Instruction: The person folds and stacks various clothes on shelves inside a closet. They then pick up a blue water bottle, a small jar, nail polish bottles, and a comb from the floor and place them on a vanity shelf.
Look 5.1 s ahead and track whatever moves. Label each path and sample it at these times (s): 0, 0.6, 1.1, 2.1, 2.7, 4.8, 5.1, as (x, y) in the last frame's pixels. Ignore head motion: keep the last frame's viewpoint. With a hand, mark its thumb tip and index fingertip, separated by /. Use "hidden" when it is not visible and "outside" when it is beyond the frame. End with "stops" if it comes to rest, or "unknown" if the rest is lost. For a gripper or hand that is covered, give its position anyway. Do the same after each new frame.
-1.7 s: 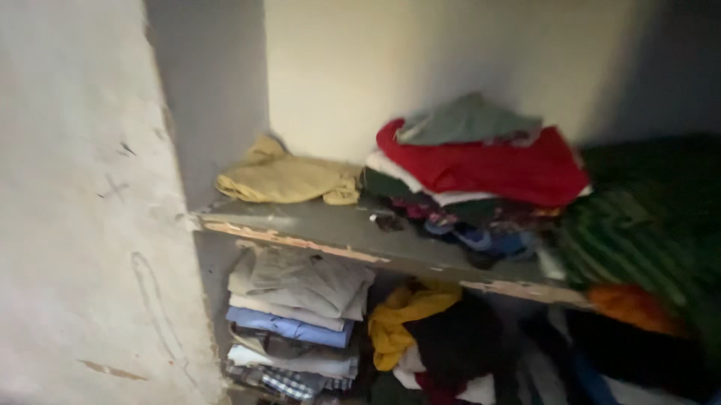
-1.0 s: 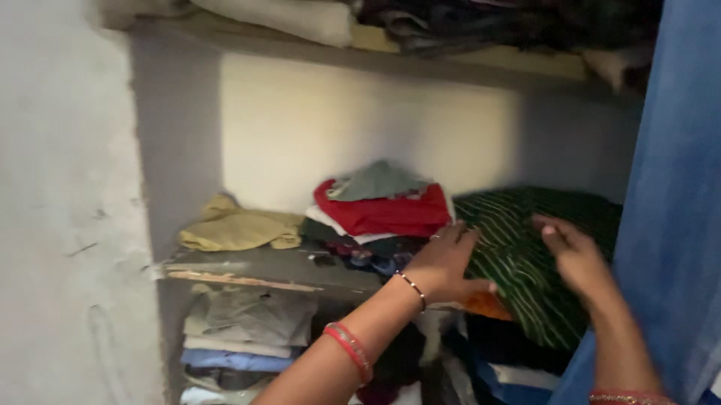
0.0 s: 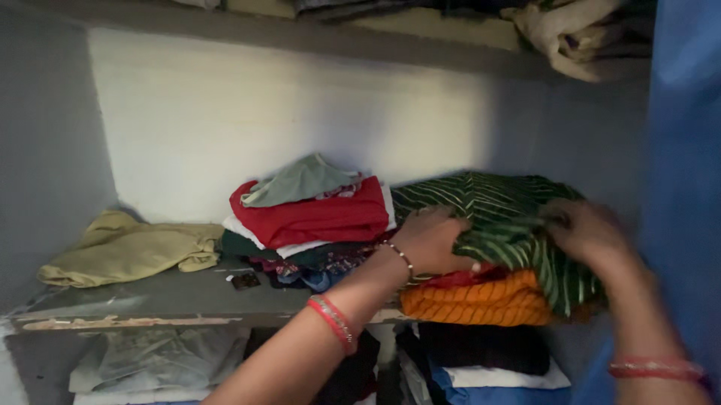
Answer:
green striped cloth: (501, 231) (505, 235) (497, 215) (494, 218) (494, 223) hidden hidden
left hand: (478, 277)/(468, 225) (459, 228)/(458, 219) (443, 214)/(456, 191) (472, 260)/(479, 206) (484, 276)/(481, 234) unknown
right hand: (546, 222)/(544, 210) (571, 230)/(565, 218) (540, 209)/(528, 188) (512, 213)/(510, 196) (500, 248)/(506, 213) unknown

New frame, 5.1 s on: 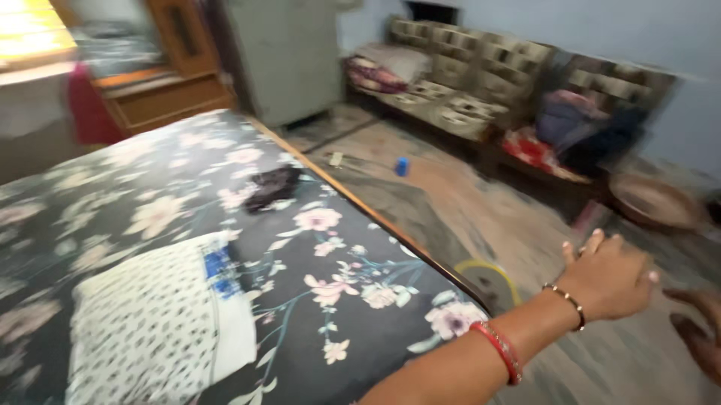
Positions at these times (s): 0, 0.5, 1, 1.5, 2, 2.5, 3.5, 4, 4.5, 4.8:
left hand: (652, 281)/(645, 265) (455, 227)/(443, 216) (390, 213)/(381, 203) (320, 249)/(307, 246) (309, 301)/(294, 295) (414, 218)/(406, 210) (569, 159)/(563, 153) (538, 115)/(533, 111) (472, 102)/(467, 99) (420, 91)/(412, 89)
right hand: (667, 308)/(670, 288) (466, 252)/(457, 238) (400, 232)/(391, 222) (333, 259)/(322, 253) (334, 303)/(314, 302) (436, 217)/(427, 208) (582, 166)/(574, 159) (547, 122)/(540, 117) (476, 107)/(469, 104) (421, 95)/(413, 93)

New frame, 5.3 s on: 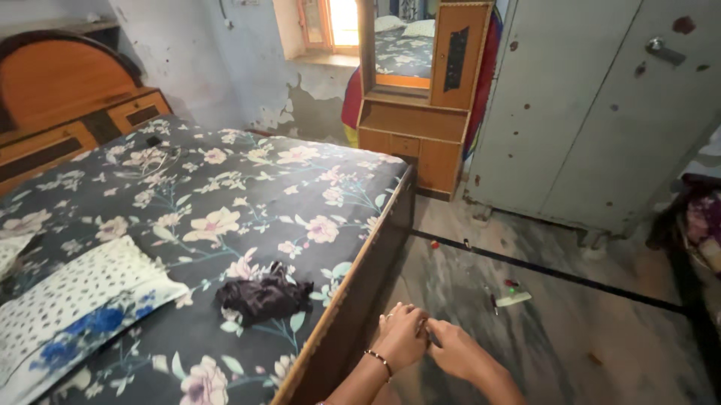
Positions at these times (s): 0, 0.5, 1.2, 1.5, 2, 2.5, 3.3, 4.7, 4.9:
left hand: (424, 330)/(425, 321) (350, 269)/(351, 260) (291, 273)/(286, 271) (288, 267)/(285, 263) (336, 230)/(333, 222) (432, 205)/(431, 202) (561, 238)/(570, 232) (596, 378)/(617, 363) (596, 368)/(615, 354)
right hand: (428, 342)/(426, 328) (352, 277)/(342, 267) (300, 276)/(293, 272) (299, 262)/(290, 258) (341, 226)/(335, 219) (456, 230)/(458, 223) (588, 284)/(599, 282) outside outside

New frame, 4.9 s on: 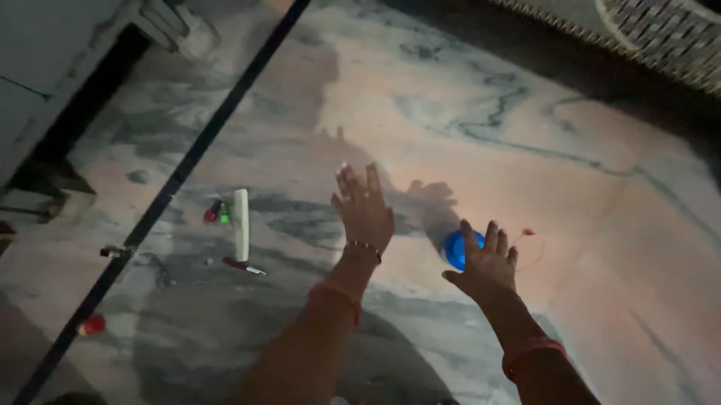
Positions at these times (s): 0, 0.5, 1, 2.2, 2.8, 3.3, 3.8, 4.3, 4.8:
blue plastic bottle: (461, 249) (461, 250) (445, 289) hidden hidden hidden hidden hidden hidden
left hand: (385, 209)/(370, 165) (371, 200)/(375, 177) (354, 220)/(357, 201) unknown
right hand: (445, 278)/(468, 221) (451, 271)/(456, 230) (452, 298)/(455, 268) unknown

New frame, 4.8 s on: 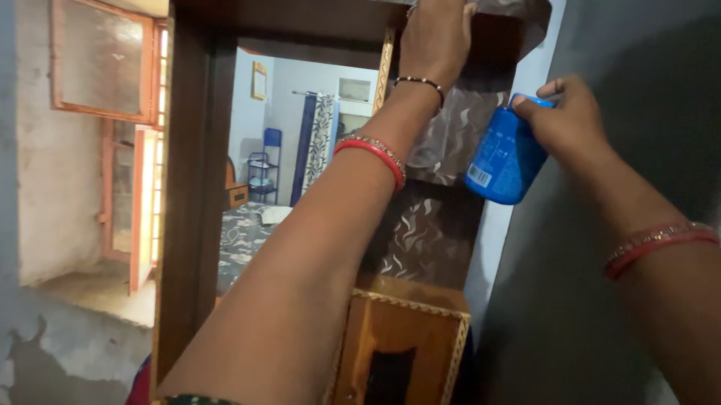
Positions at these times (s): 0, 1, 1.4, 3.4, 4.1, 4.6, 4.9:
blue plastic bottle: (509, 152) (460, 141) (465, 134) hidden hidden hidden hidden
clear bottle with orange cap: (429, 137) (438, 87) (432, 97) hidden hidden hidden hidden
left hand: (472, 8)/(462, 1) (450, 98)/(427, 73) (443, 132)/(429, 94) unknown
right hand: (518, 104)/(545, 95) (454, 149)/(495, 100) (453, 167)/(503, 126) outside outside unknown

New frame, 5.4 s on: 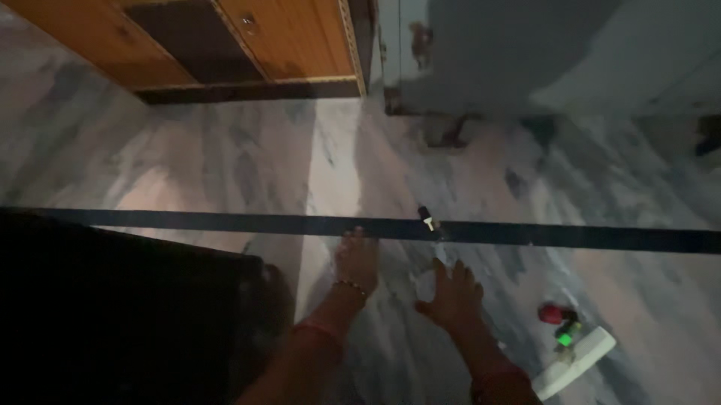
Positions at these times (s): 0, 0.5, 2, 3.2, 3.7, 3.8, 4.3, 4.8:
left hand: (370, 262)/(372, 233) (363, 260)/(360, 244) unknown

